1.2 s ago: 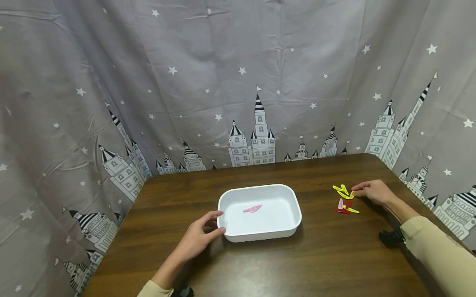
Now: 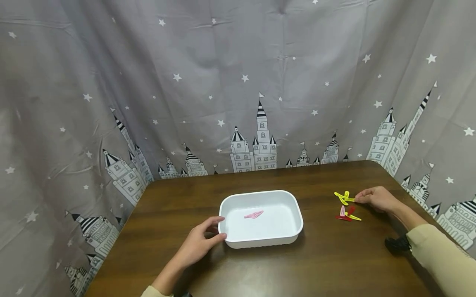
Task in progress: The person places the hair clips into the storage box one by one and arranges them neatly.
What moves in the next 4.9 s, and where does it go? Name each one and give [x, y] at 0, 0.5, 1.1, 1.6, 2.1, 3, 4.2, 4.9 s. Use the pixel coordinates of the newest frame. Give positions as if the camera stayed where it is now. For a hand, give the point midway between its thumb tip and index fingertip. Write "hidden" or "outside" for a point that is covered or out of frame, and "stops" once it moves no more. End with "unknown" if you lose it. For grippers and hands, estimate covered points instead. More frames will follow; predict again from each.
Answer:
yellow hair clip: [350, 200] [350, 199] [347, 191] [340, 183] [330, 176] [297, 173] [263, 186] [252, 201]
right hand: [345, 199] [346, 199] [343, 192] [336, 183] [326, 176] [293, 170] [258, 183] [247, 196]

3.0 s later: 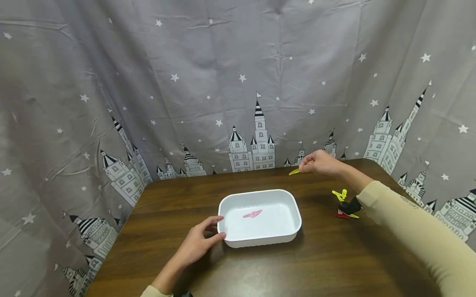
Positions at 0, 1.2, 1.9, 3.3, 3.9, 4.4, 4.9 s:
yellow hair clip: [295, 172] [261, 185] [251, 200] [251, 217] stops
right hand: [291, 169] [256, 182] [246, 196] [261, 185] [286, 181] [304, 180] [317, 183]

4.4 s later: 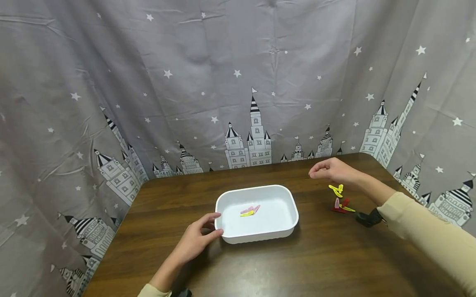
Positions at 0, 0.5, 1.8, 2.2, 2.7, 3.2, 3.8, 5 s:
right hand: [300, 176] [314, 179] [331, 197] [333, 200] [339, 203] [339, 208] stops

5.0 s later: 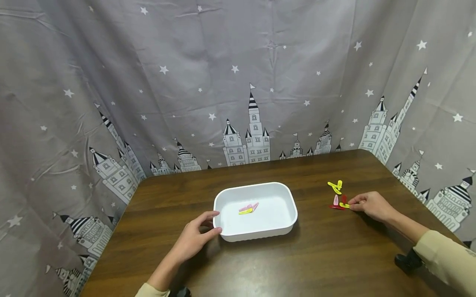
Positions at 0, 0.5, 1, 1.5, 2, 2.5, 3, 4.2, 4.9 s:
yellow hair clip: [345, 205] [346, 206] [345, 205] [346, 203] [345, 199] [342, 191] [334, 183] [300, 165] [282, 165]
right hand: [339, 207] [340, 207] [340, 207] [340, 205] [340, 201] [337, 192] [329, 184] [295, 166] [277, 166]

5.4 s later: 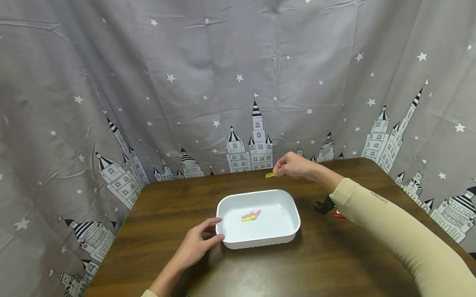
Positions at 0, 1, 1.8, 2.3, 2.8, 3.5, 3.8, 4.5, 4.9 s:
yellow hair clip: [270, 175] [249, 188] [243, 206] [246, 218] stops
right hand: [266, 174] [244, 187] [238, 203] [239, 206] [247, 195] [267, 185] [277, 183] [297, 184] [308, 188]

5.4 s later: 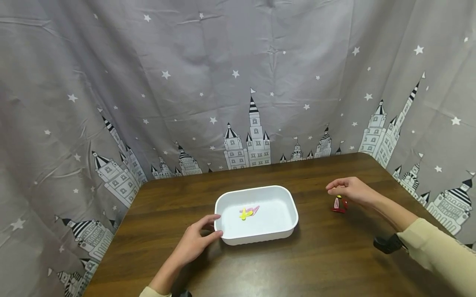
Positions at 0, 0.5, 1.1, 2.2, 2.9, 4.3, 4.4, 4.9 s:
right hand: [318, 190] [324, 196] [329, 203] [330, 206] stops

